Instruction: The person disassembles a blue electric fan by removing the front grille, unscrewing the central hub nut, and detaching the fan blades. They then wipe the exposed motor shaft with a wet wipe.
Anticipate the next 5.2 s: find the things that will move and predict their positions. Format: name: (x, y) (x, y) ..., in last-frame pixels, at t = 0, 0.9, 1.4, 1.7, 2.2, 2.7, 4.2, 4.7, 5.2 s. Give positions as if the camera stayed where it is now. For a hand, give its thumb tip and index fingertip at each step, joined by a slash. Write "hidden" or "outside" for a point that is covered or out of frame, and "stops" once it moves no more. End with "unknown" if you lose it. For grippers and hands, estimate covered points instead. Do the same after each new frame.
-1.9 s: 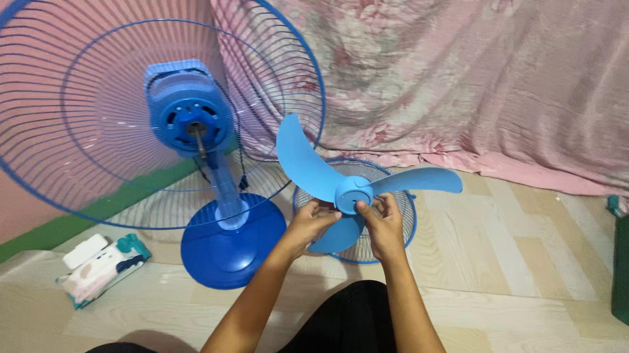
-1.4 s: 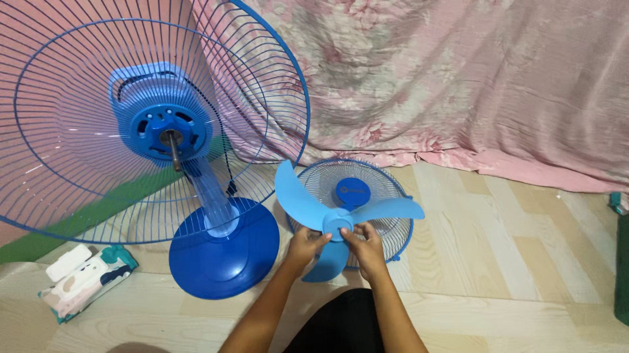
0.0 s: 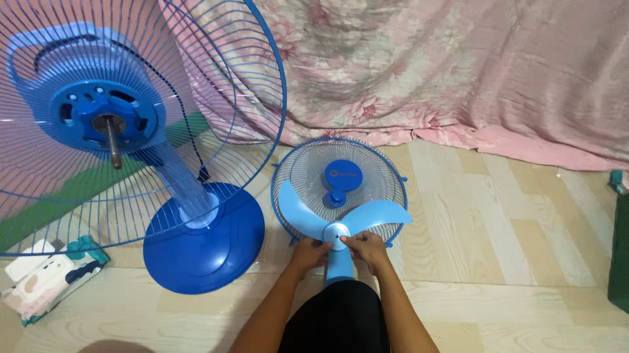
light blue three-blade fan propeller: (337, 235) (340, 231) (340, 230) (339, 230) (335, 243) (337, 236) (338, 174) stops
dark blue hub nut: (336, 198) (336, 198) (336, 198) (336, 198) (336, 198) (336, 198) (336, 198) (336, 198) (334, 219)
left hand: (331, 244)/(328, 241) (328, 239)/(330, 238) (330, 234)/(329, 235) (327, 235)/(328, 238) (319, 237)/(319, 243) (321, 236)/(321, 240) (331, 179)/(322, 168) (324, 184)/(318, 174) (322, 188)/(319, 182)
right hand: (342, 237)/(350, 242) (345, 232)/(356, 235) (345, 229)/(354, 233) (344, 230)/(354, 234) (342, 238)/(353, 233) (349, 237)/(351, 229) (349, 181)/(351, 174) (348, 183)/(353, 176) (333, 222)/(334, 212)

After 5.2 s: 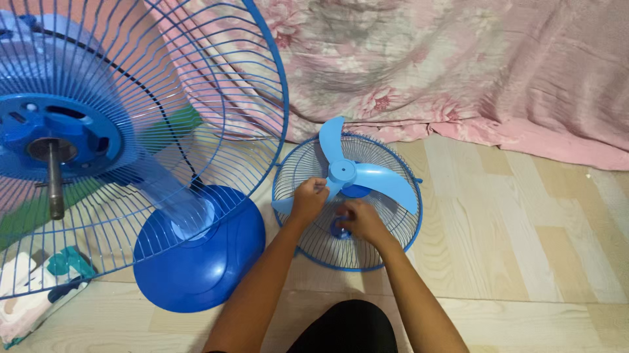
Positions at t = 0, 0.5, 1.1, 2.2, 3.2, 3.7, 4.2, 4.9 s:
light blue three-blade fan propeller: (343, 172) (344, 171) (341, 170) (336, 196) (304, 226) stops
dark blue hub nut: (341, 228) (352, 205) (348, 206) hidden (326, 260) stops
left hand: (327, 188)/(324, 181) (326, 188)/(325, 183) (328, 188)/(329, 185) (298, 217)/(299, 215) (104, 274)/(98, 251) (112, 273)/(102, 254) (94, 230)/(103, 215) (98, 158)/(113, 171)
right hand: (339, 226)/(340, 215) (353, 197)/(357, 192) (346, 203)/(346, 197) (324, 187)/(328, 174) (258, 205)/(269, 195) (261, 211)/(269, 203) (197, 205)/(196, 205) (116, 158)/(126, 167)

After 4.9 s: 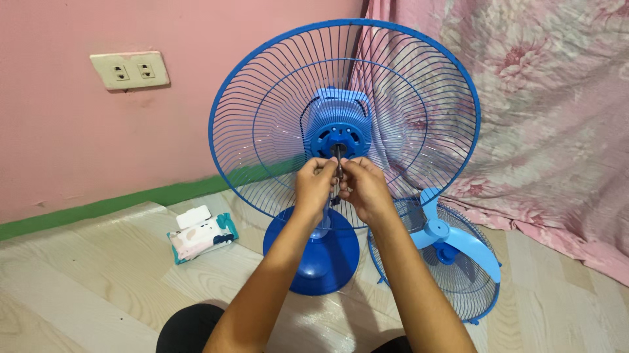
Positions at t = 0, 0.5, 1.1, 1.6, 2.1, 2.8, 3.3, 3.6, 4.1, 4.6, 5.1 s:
left hand: (335, 159)/(336, 167) (336, 159)/(335, 167) (337, 157)/(335, 166) (337, 158)/(335, 166) (337, 157)/(335, 166) (322, 180)/(323, 184) (257, 212)/(249, 210) (245, 208)/(235, 203) (253, 208)/(252, 204) (255, 207)/(257, 205) (258, 210)/(258, 208)
right hand: (346, 161)/(348, 167) (347, 160)/(348, 166) (347, 160)/(348, 166) (347, 160)/(349, 166) (347, 160)/(348, 166) (348, 179)/(346, 185) (388, 211)/(392, 210) (398, 218)/(408, 216) (391, 220)/(395, 213) stops

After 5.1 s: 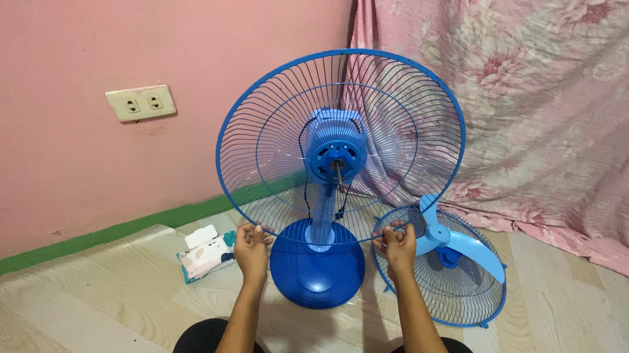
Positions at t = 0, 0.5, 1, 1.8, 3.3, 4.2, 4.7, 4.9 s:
left hand: (259, 226)/(259, 224) (259, 230)/(259, 229) (259, 230)/(260, 230) (267, 231)/(269, 232) (259, 229)/(263, 228) (227, 238)/(231, 239) (185, 255)/(186, 256) (183, 261)/(172, 258)
right hand: (386, 227)/(391, 224) (387, 226)/(392, 222) (388, 226)/(394, 224) (391, 228)/(399, 227) (391, 232)/(394, 232) (302, 259)/(298, 259) (250, 254)/(246, 248) (241, 253)/(238, 240)

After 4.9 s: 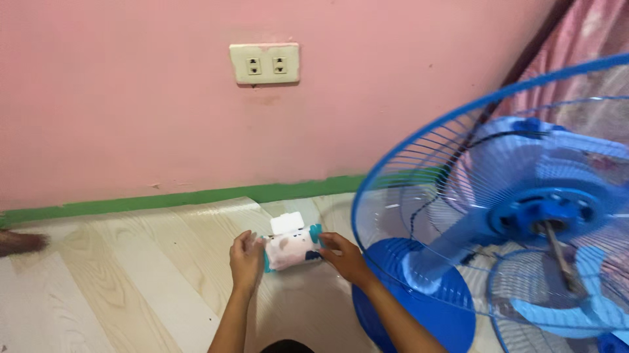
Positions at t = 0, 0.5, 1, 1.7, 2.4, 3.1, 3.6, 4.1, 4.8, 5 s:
white and teal wet wipes pack: (292, 249) (291, 248) (296, 251) (308, 273) (314, 282) (311, 281) (311, 281) (310, 278) stops
left hand: (261, 240)/(250, 233) (276, 251)/(260, 236) (279, 254)/(270, 239) (293, 273)/(286, 260) (314, 278)/(302, 260) (324, 279)/(326, 264) (321, 277)/(319, 261) (326, 274)/(319, 260) (323, 268)/(317, 260) (323, 268)/(317, 259)
right hand: (321, 252)/(320, 236) (308, 260)/(309, 231) (313, 267)/(310, 244) (330, 284)/(323, 262) (334, 298)/(329, 275) (332, 292)/(326, 271) (338, 287)/(327, 273) (335, 285)/(331, 268) (339, 282)/(330, 268) (339, 279)/(329, 269)

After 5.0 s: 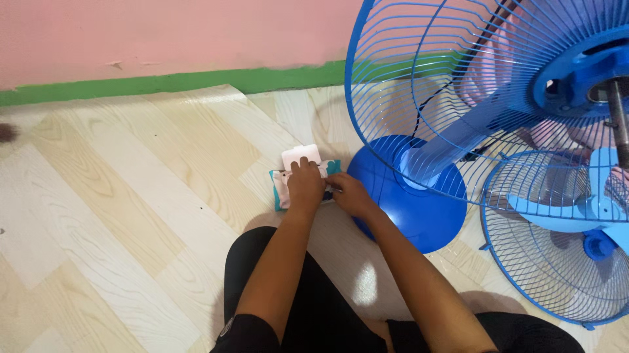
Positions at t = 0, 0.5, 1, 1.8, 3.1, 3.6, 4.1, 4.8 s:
left hand: (319, 180)/(313, 171) (320, 177)/(316, 168) (321, 178)/(317, 169) (320, 177)/(313, 172) (303, 176)/(294, 169) (294, 179)/(285, 182) stops
right hand: (335, 191)/(325, 181) (335, 195)/(325, 179) (335, 195)/(325, 178) (339, 195)/(326, 179) (333, 190)/(326, 180) (324, 182)/(323, 177) (316, 185)/(313, 187) (318, 185)/(313, 180)

